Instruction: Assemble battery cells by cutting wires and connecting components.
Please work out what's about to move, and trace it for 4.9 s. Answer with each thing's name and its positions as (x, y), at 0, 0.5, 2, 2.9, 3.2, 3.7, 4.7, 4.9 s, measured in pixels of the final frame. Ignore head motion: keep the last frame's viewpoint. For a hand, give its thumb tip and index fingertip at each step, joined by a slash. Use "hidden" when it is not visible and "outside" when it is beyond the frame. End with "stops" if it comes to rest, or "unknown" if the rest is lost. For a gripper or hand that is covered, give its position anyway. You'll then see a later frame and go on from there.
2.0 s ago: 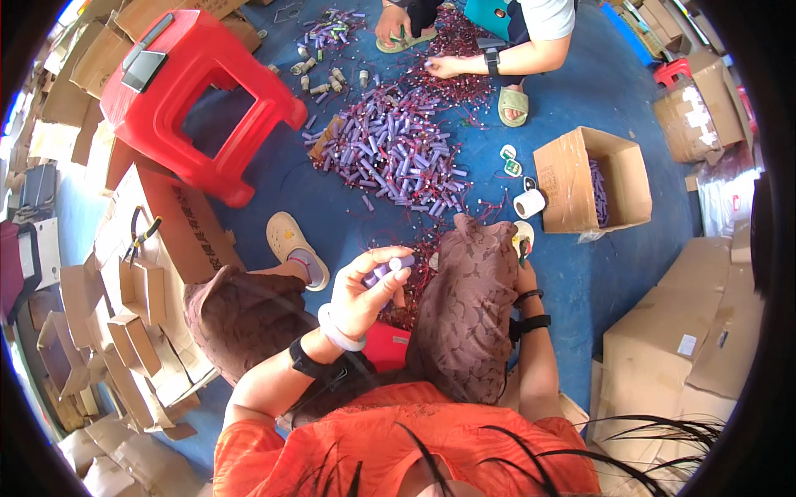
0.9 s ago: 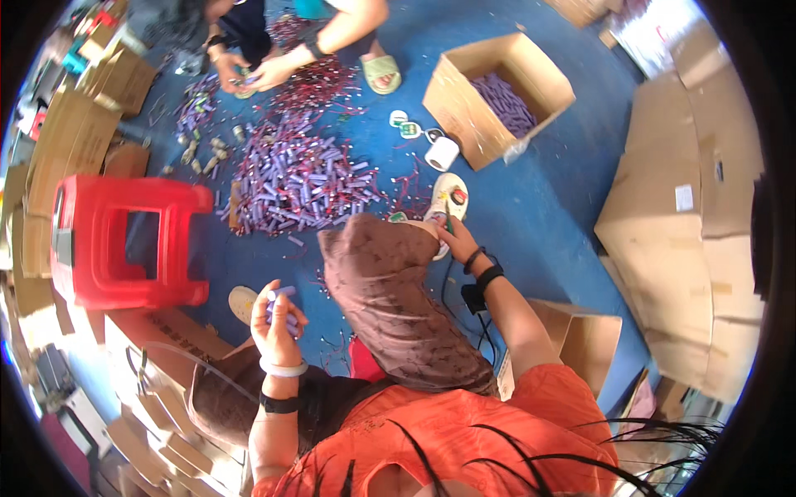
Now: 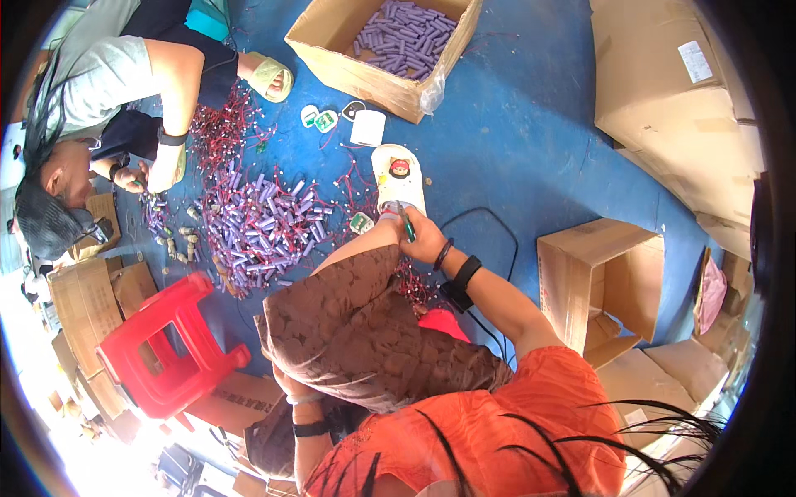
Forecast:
green-handled cutting pliers: (407, 225) (406, 227) (412, 228) (409, 229) (409, 229) (425, 245) (417, 235) (407, 233)
handful of purple battery cells: hidden hidden (310, 333) (310, 329) (309, 332) (308, 328) (299, 314) (249, 259)
left hand: (284, 353)/(280, 336) (288, 339)/(287, 323) (314, 333)/(308, 321) (316, 324)/(313, 314) (317, 328)/(312, 319) (314, 321)/(311, 311) (296, 308)/(292, 299) (239, 241)/(246, 234)
right hand: (400, 239)/(397, 218) (402, 238)/(397, 220) (414, 236)/(402, 219) (413, 236)/(399, 219) (414, 237)/(399, 220) (418, 249)/(415, 235) (413, 255)/(402, 218) (415, 255)/(394, 215)

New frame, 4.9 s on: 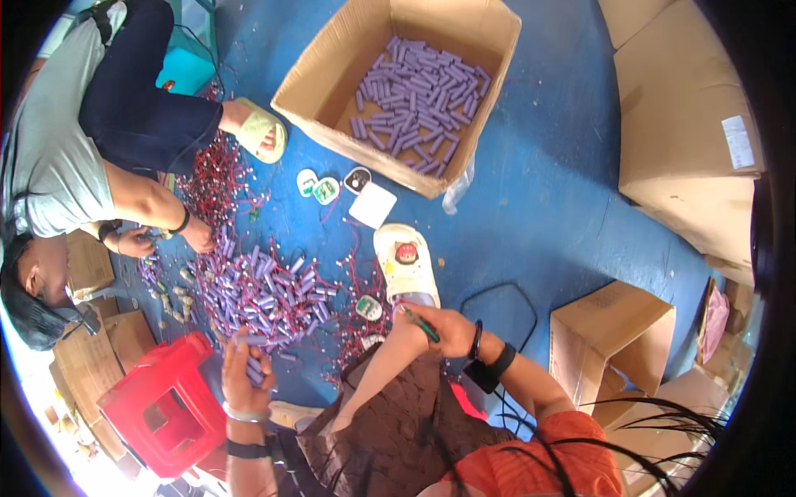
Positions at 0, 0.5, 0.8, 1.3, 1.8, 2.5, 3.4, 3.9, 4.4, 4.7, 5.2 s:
green-handled cutting pliers: (420, 323) (430, 326) (439, 324) (445, 325) (442, 329) (457, 316) (491, 496) hidden (257, 466) (269, 463) (256, 466)
handful of purple battery cells: (252, 359) (365, 96) hidden hidden hidden hidden hidden hidden hidden hidden hidden
bunch of purple battery cells with red wires: hidden hidden hidden hidden hidden hidden (297, 347) (174, 454) (271, 474) (263, 469) (271, 464)
left hand: (240, 342)/(246, 330) (362, 121)/(337, 83) (406, 308)/(414, 299) (403, 321)/(416, 311) (400, 313)/(413, 310) (303, 382)/(304, 378) (302, 348)/(293, 338) (174, 455)/(165, 438) (283, 476)/(266, 469) (278, 477)/(261, 467) (280, 470)/(267, 457)
right hand: (428, 345)/(407, 305) (430, 344)/(418, 310) (430, 348)/(425, 315) (431, 345)/(430, 317) (430, 346)/(429, 318) (449, 332)/(449, 315) (558, 330)/(557, 314) unknown

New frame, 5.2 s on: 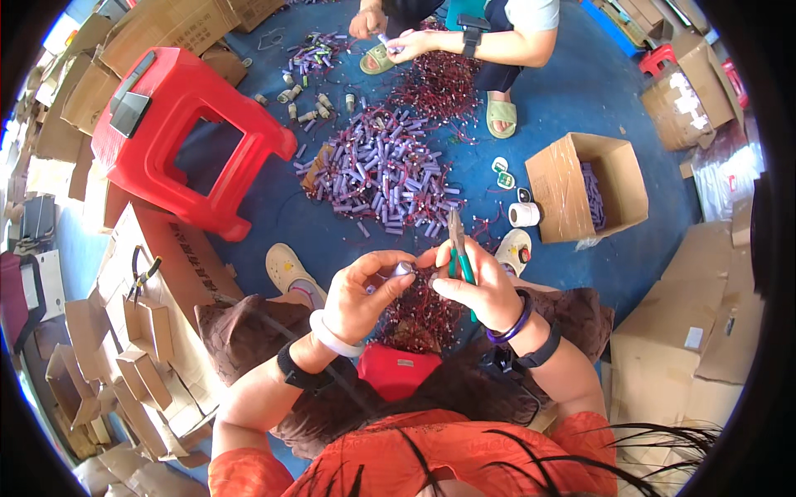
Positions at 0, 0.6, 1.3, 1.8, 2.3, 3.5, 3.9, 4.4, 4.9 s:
green-handled cutting pliers: (459, 248) (465, 258) (433, 291) (430, 295) (423, 306) (502, 243) (500, 267) (536, 241) (503, 255)
bunch of purple battery cells with red wires: (397, 271) (404, 288) (384, 299) (387, 302) (386, 301) (410, 276) (424, 285) (450, 331) (371, 315)
left hand: (407, 282)/(407, 261) (413, 295)/(418, 280) (391, 303)/(382, 250) (398, 320)/(393, 250) (403, 331)/(395, 253) (398, 313)/(399, 299) (415, 319)/(418, 305) (444, 351)/(451, 343) (378, 281)/(396, 292)
right hand: (436, 282)/(441, 267) (440, 301)/(445, 281) (446, 291)/(432, 265) (440, 300)/(427, 271) (432, 317)/(420, 291) (475, 278)/(465, 244) (472, 305)/(459, 271) (509, 285)/(491, 247) (505, 272)/(515, 255)

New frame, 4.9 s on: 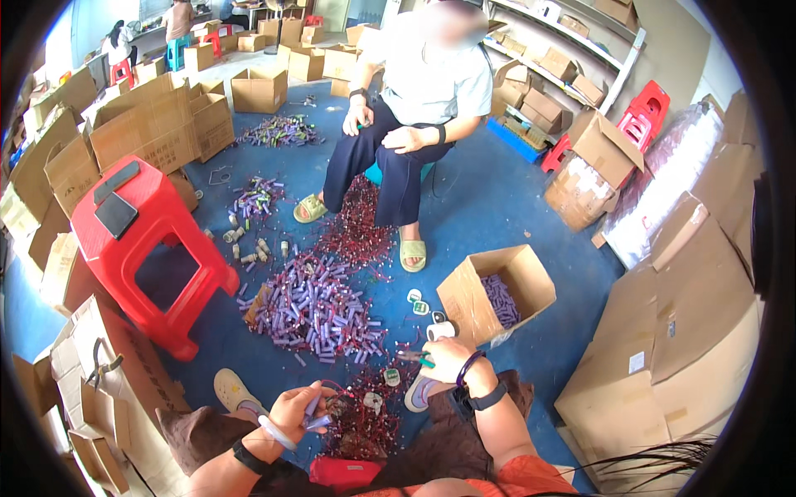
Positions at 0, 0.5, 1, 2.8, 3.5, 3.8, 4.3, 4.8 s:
green-handled cutting pliers: (419, 359) (362, 393) (358, 390) (365, 377) (353, 373) (358, 368) (367, 365) (373, 357)
bunch of purple battery cells with red wires: (316, 414) (325, 389) (322, 380) (319, 399) (322, 386) (323, 392) (328, 394) (334, 390)
left hand: (319, 386)/(334, 395) (331, 394)/(337, 385) (326, 386)/(327, 368) (331, 405)/(324, 360) (330, 390)/(330, 361) (315, 376)/(326, 368) (283, 368)/(298, 369) (331, 390)/(334, 392)
right hand: (423, 371)/(429, 358) (364, 406)/(357, 387) (361, 402)/(362, 384) (364, 404)/(359, 405) (330, 402)/(336, 385) (335, 392)/(341, 380) (351, 384)/(349, 373) (358, 382)/(354, 368)

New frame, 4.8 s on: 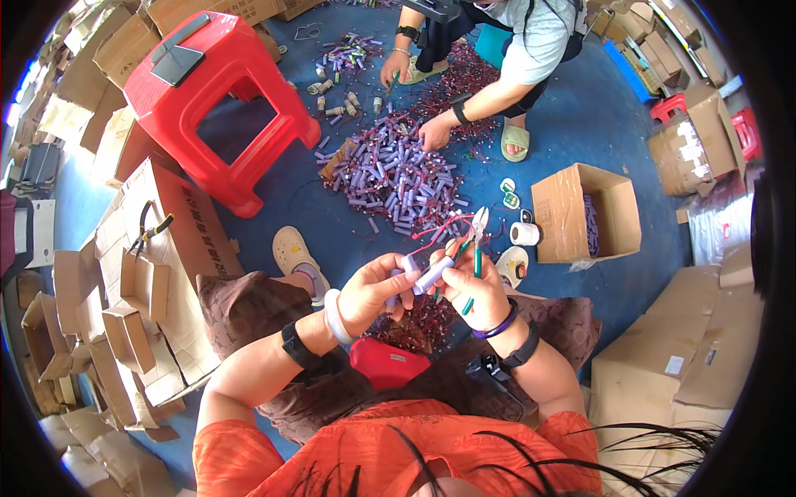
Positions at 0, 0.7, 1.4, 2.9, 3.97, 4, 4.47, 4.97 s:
green-handled cutting pliers: (475, 246) (441, 267) (451, 286) (441, 302) (446, 292) (446, 292) (441, 300) (485, 252)
bunch of purple battery cells with red wires: (417, 275) (399, 265) (401, 277) (399, 276) (406, 293) (406, 293) (407, 303) (400, 301)
left hand: (414, 274)/(415, 277) (413, 280)/(411, 261) (413, 293)/(420, 262) (407, 288)/(416, 268) (408, 305)/(419, 301) (407, 306)/(418, 300) (411, 315)/(418, 306) (404, 314)/(412, 303)
right hand: (450, 272)/(449, 254) (426, 285)/(424, 274) (454, 301)/(456, 274) (445, 322)/(443, 296) (453, 297)/(446, 273) (452, 298)/(446, 274) (441, 326)/(436, 317) (495, 264)/(501, 245)

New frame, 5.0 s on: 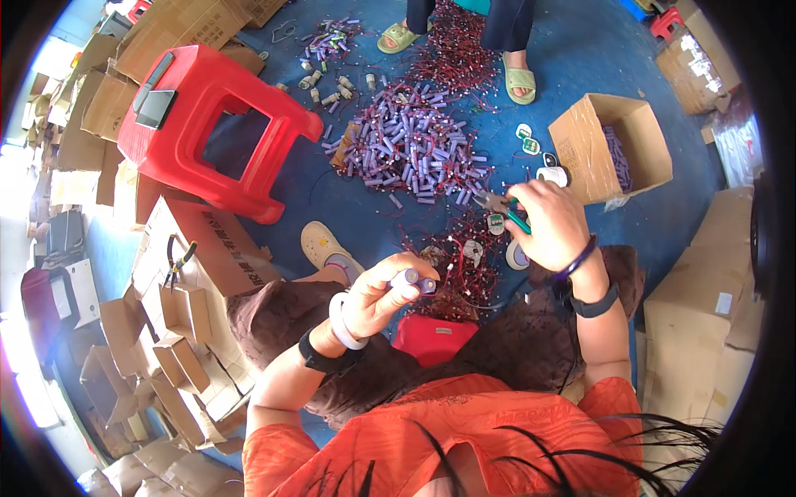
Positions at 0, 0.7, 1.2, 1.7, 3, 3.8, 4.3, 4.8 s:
green-handled cutting pliers: (501, 209) (455, 270) (455, 273) (480, 228) (447, 270) (442, 270) (457, 245) (441, 260)
bunch of purple battery cells with red wires: (413, 281) (414, 273) (413, 273) (409, 265) (415, 276) (407, 269) (403, 264) (421, 265)
left hand: (418, 293)/(428, 280) (422, 282)/(424, 273) (421, 284)/(426, 272) (409, 272)/(424, 266) (410, 287)/(422, 264) (415, 277)/(419, 263) (399, 266)/(411, 256) (425, 270)/(433, 249)
right hand: (515, 220)/(517, 199) (471, 281)/(466, 255) (469, 276)/(466, 259) (480, 238)/(484, 221) (465, 275)/(453, 248) (458, 276)/(454, 257) (460, 253)/(462, 232) (431, 284)/(424, 248)

